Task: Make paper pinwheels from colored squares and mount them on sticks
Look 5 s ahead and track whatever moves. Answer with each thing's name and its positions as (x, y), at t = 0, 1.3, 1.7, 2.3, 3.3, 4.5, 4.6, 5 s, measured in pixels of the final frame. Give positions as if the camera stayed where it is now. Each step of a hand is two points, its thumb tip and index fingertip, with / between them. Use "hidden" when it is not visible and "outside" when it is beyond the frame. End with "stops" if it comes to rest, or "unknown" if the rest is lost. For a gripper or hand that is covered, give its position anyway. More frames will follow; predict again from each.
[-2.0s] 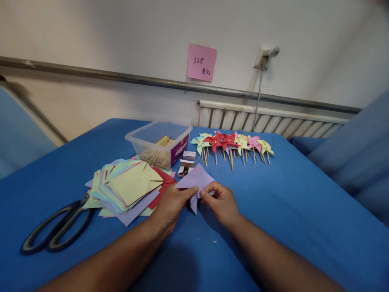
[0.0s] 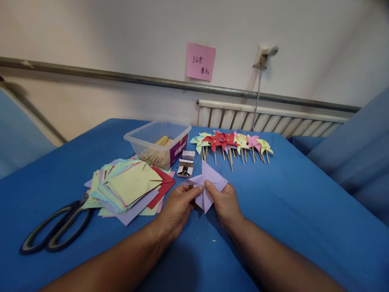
purple paper pinwheel: (205, 185) (195, 180) (207, 172) (211, 164) (213, 166) stops
left hand: (207, 187)/(207, 183) (195, 182)/(196, 181) (208, 173)/(208, 169) (213, 167)/(211, 165) (213, 168)/(210, 166) (215, 171)/(211, 169) stops
right hand: (206, 181)/(204, 175) (202, 191)/(198, 187) unknown

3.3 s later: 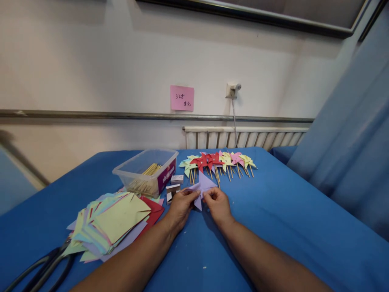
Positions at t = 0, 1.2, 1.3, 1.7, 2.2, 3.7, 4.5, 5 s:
purple paper pinwheel: (201, 189) (202, 190) (202, 190) (202, 190) (203, 198) (205, 195) (197, 194) (196, 193)
left hand: (201, 192)/(199, 190) (203, 193)/(200, 192) (203, 193)/(200, 193) (203, 194)/(201, 193) (203, 200)/(203, 199) (203, 196)/(201, 195) (196, 193)/(195, 187) (196, 193)/(195, 188)
right hand: (203, 192)/(206, 197) (204, 194)/(206, 199) (204, 194)/(206, 199) (204, 194)/(206, 199) (208, 192)/(208, 192) (207, 191)/(209, 194) (205, 201)/(205, 183) (201, 202)/(199, 199)

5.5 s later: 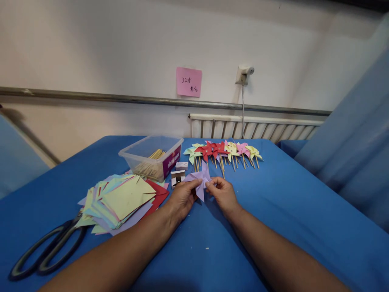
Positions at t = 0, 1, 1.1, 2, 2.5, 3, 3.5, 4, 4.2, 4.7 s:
purple paper pinwheel: (202, 179) (203, 180) (203, 180) (204, 180) (204, 180) (204, 180) (205, 182) (205, 184) (205, 185) (179, 176)
left hand: (204, 182)/(203, 179) (206, 182)/(205, 178) (206, 182)/(205, 178) (207, 182)/(206, 179) (207, 183)/(206, 181) (208, 184)/(206, 181) (208, 185)/(207, 184) (209, 186)/(206, 181) (208, 187)/(205, 184) (182, 180)/(180, 173)
right hand: (206, 182)/(209, 188) (206, 184)/(210, 189) (207, 184)/(210, 189) (207, 184)/(211, 190) (207, 185)/(211, 191) (206, 185)/(210, 191) (208, 182)/(212, 176) (208, 184)/(211, 179) (207, 185)/(211, 180) (209, 180)/(206, 182)

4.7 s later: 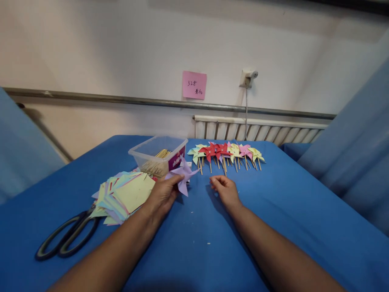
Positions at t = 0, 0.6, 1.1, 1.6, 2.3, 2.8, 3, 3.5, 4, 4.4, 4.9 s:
purple paper pinwheel: (184, 174) (164, 174) (169, 175) (169, 175) (170, 175) (203, 182) stops
left hand: (186, 178)/(185, 171) (168, 175)/(165, 168) (171, 177)/(168, 169) (171, 177)/(168, 170) (172, 177)/(170, 171) (203, 182)/(201, 180) (207, 179)/(205, 177) (205, 179)/(203, 176) stops
right hand: (212, 179)/(209, 181) (183, 183)/(183, 181) (182, 182)/(180, 179) (182, 178)/(182, 178) (182, 173)/(182, 175) (215, 194)/(218, 197) (216, 189)/(218, 192) (216, 189)/(217, 191) (221, 191)/(220, 192) (221, 191)/(222, 195) (223, 192)/(223, 195)

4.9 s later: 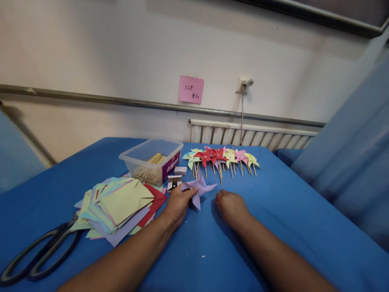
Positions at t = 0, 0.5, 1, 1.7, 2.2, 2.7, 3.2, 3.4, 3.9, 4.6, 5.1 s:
purple paper pinwheel: (199, 188) (200, 190) (201, 190) (204, 192) (205, 193) (205, 193) (205, 193) (206, 193) (208, 190) (209, 190) (209, 193)
left hand: (200, 188)/(198, 185) (201, 189)/(198, 185) (201, 190)/(199, 186) (205, 192)/(202, 193) (208, 194)/(205, 193) (207, 194)/(205, 193) (207, 194)/(204, 195) (207, 194)/(204, 195) (207, 196)/(206, 194) (207, 196)/(206, 195) (206, 198)/(206, 197)
right hand: (219, 200)/(219, 203) (219, 199)/(216, 202) (220, 201)/(218, 202) (207, 200)/(207, 202) (209, 196)/(209, 198) (210, 196)/(210, 198) (209, 195)/(210, 198) (209, 195)/(210, 198) (210, 195)/(210, 198) (210, 195)/(214, 184) (208, 196)/(209, 197)

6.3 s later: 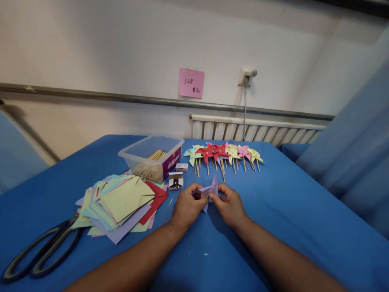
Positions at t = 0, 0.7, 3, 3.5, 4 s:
purple paper pinwheel: (210, 191) (210, 192) hidden hidden (209, 200)

